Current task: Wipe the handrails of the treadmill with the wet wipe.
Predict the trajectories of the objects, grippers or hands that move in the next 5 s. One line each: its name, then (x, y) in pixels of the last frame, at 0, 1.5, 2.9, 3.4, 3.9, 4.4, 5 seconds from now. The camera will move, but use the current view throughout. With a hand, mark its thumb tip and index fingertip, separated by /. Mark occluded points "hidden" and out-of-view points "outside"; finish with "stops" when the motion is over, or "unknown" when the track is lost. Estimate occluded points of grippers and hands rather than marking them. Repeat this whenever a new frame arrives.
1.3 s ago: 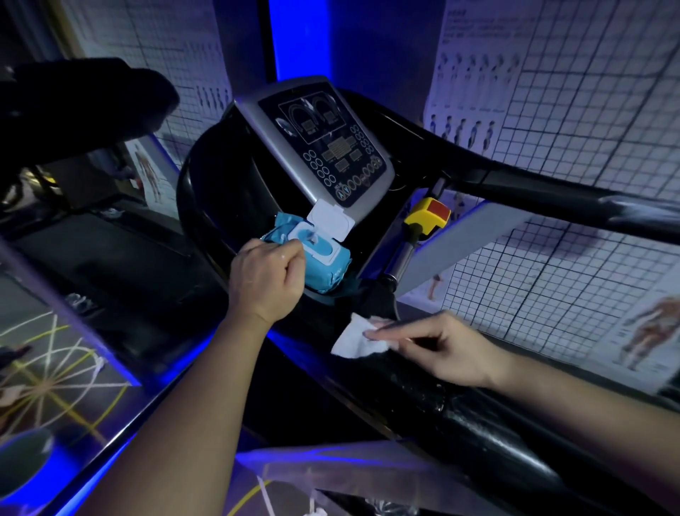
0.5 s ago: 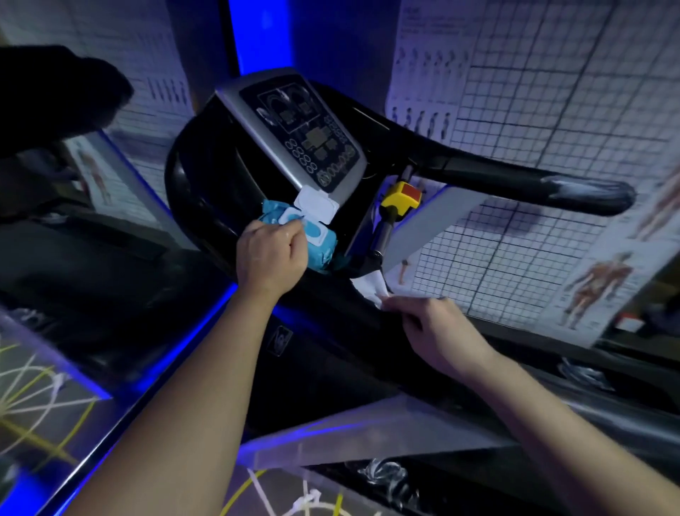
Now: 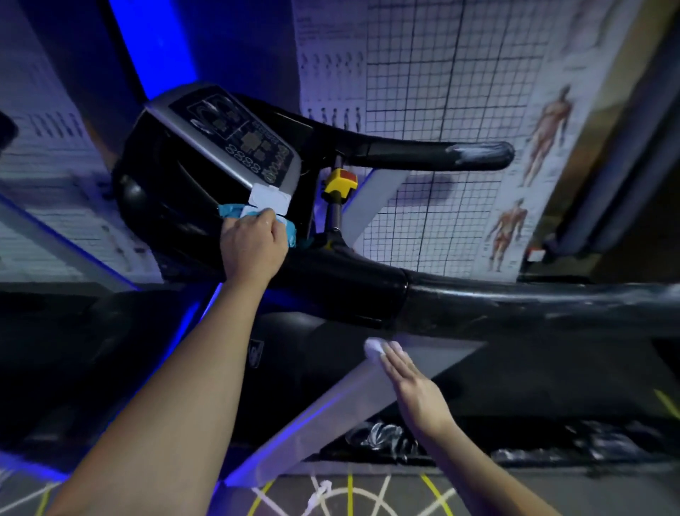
white wet wipe: (374, 348) (419, 267) (422, 277) (444, 281) (454, 282) (463, 283) (572, 292)
left hand: (270, 221)/(266, 236) (341, 286)/(334, 254) (376, 253)/(371, 256) (368, 248)/(363, 255) (370, 247)/(366, 255) (370, 250)/(359, 265) (372, 249)/(362, 261)
right hand: (402, 393)/(377, 350) (434, 299)/(431, 274) (440, 308)/(436, 291) (388, 283)/(406, 275) (446, 268)/(446, 287) (415, 276)/(413, 272) (527, 285)/(509, 279)

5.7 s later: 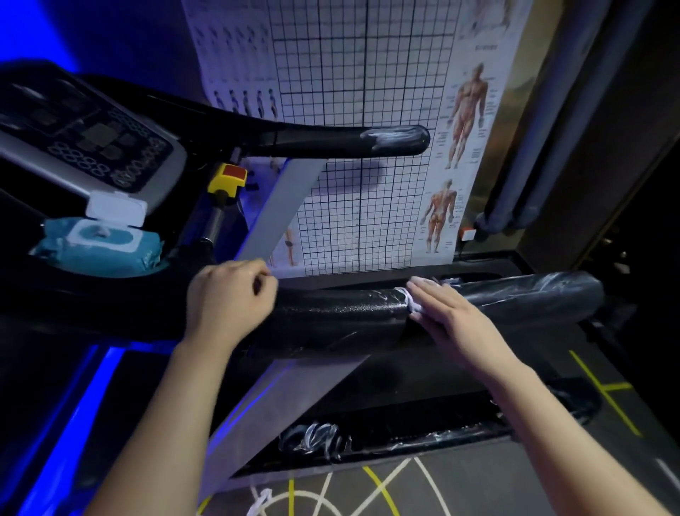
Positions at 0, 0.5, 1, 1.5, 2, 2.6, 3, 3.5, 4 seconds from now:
white wet wipe: (412, 300) (318, 286) (410, 278) (354, 288) (467, 280) (550, 271) (571, 264) (543, 236) (513, 271)
left hand: (258, 278)/(256, 283) (267, 287)/(262, 297) (266, 285)/(260, 300) (262, 285)/(260, 298) (315, 289)/(322, 288) (474, 282)/(444, 275) (479, 288)/(443, 284) (495, 289)/(447, 291) (487, 288)/(444, 291)
right hand: (414, 312)/(410, 287) (315, 294)/(309, 293) (422, 272)/(415, 289) (363, 290)/(356, 282) (477, 287)/(464, 274) (562, 275)/(544, 264) (586, 262)/(566, 270) (553, 233)/(538, 251) (538, 262)/(540, 280)

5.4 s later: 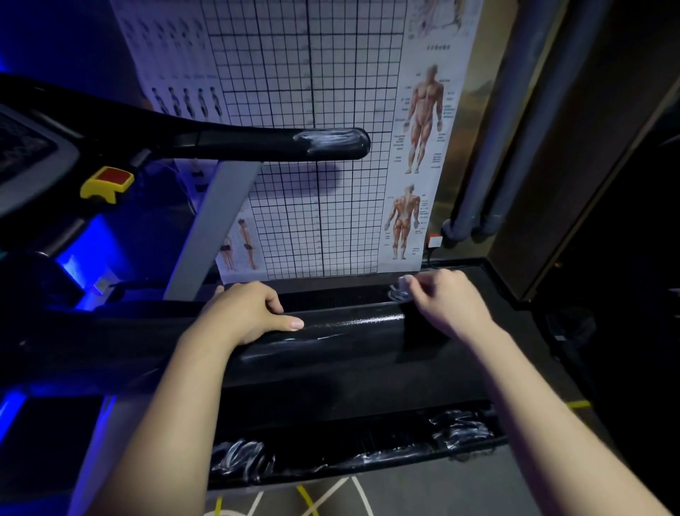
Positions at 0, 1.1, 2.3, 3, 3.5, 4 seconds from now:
white wet wipe: (404, 283) (477, 294) (287, 365) (121, 403) (152, 409) (95, 409)
left hand: (309, 322)/(283, 318) (309, 325)/(288, 319) (171, 312)/(177, 294) (53, 320)/(66, 327) (22, 333)/(43, 306) outside
right hand: (404, 277)/(411, 290) (488, 285)/(473, 306) (307, 328)/(304, 361) (141, 406)/(123, 380) (156, 420)/(142, 403) (104, 417)/(89, 403)

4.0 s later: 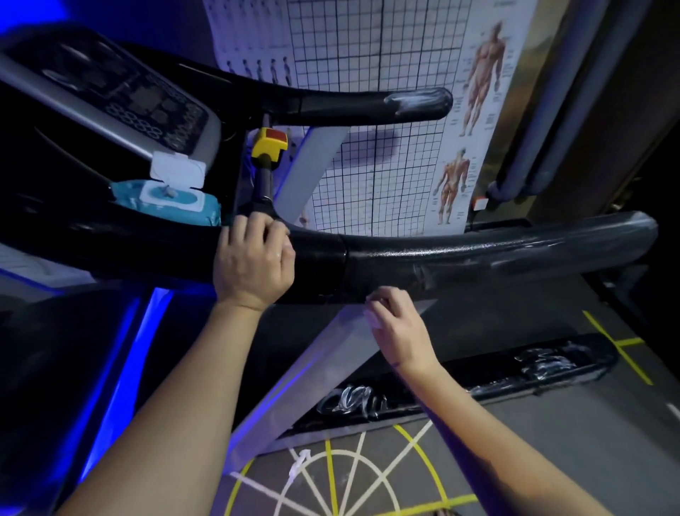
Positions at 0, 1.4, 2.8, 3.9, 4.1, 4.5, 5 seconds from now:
white wet wipe: (373, 314) (443, 280) (422, 269) (502, 243) (567, 251) (587, 242) (641, 214)
left hand: (279, 236)/(275, 234) (275, 235)/(273, 232) (276, 238)/(274, 232) (458, 225)/(454, 222) (491, 231)/(487, 224) (543, 221)/(535, 212) (600, 216)/(588, 207)
right hand: (379, 320)/(371, 308) (455, 279)/(453, 280) (426, 283)/(422, 278) (508, 263)/(504, 251) (569, 274)/(562, 255) (593, 257)/(581, 244) (653, 228)/(644, 214)

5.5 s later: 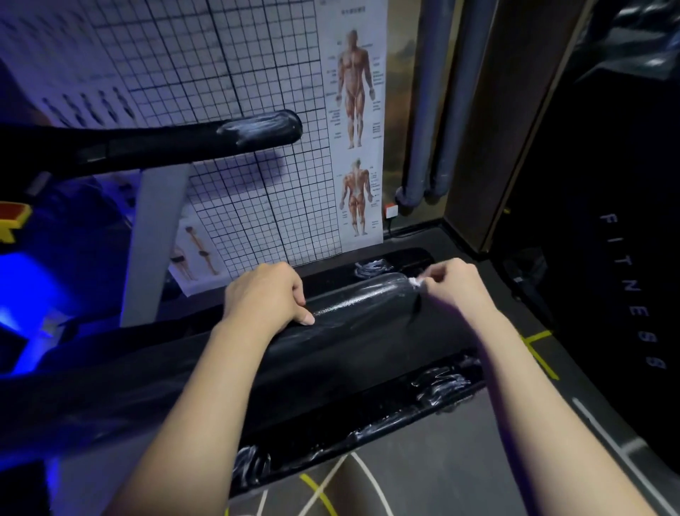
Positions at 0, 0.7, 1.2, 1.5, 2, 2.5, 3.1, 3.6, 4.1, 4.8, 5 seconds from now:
white wet wipe: (416, 282) (397, 277) (331, 338) (235, 382) (182, 390) (36, 467) (89, 440) outside hidden hidden hidden
left hand: (316, 321)/(301, 306) (315, 315)/(300, 302) (209, 309)/(211, 300) (85, 364)/(98, 348) outside outside outside outside outside outside outside
right hand: (423, 277)/(416, 283) (407, 289)/(394, 272) (345, 352)/(337, 333) (251, 393)/(240, 383) (184, 409)/(185, 393) (36, 486)/(38, 470) (83, 447)/(87, 439) outside outside outside outside

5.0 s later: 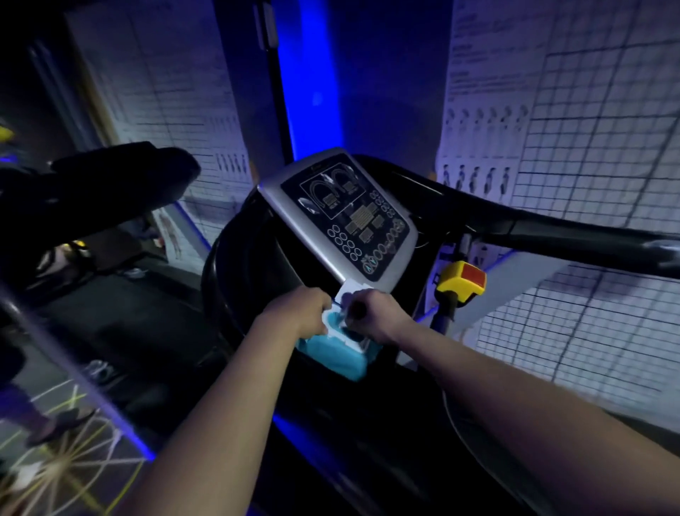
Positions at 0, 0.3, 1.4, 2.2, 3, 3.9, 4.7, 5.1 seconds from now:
white wet wipe: hidden hidden (422, 225) outside outside outside outside outside
left hand: (326, 330)/(331, 303) (329, 330)/(340, 299) (342, 331)/(334, 312) outside outside (466, 476)/(449, 483) (465, 474)/(448, 479) (464, 475)/(445, 473)
right hand: (350, 322)/(346, 319) (338, 329)/(345, 318) (469, 178)/(459, 200) outside outside outside outside outside

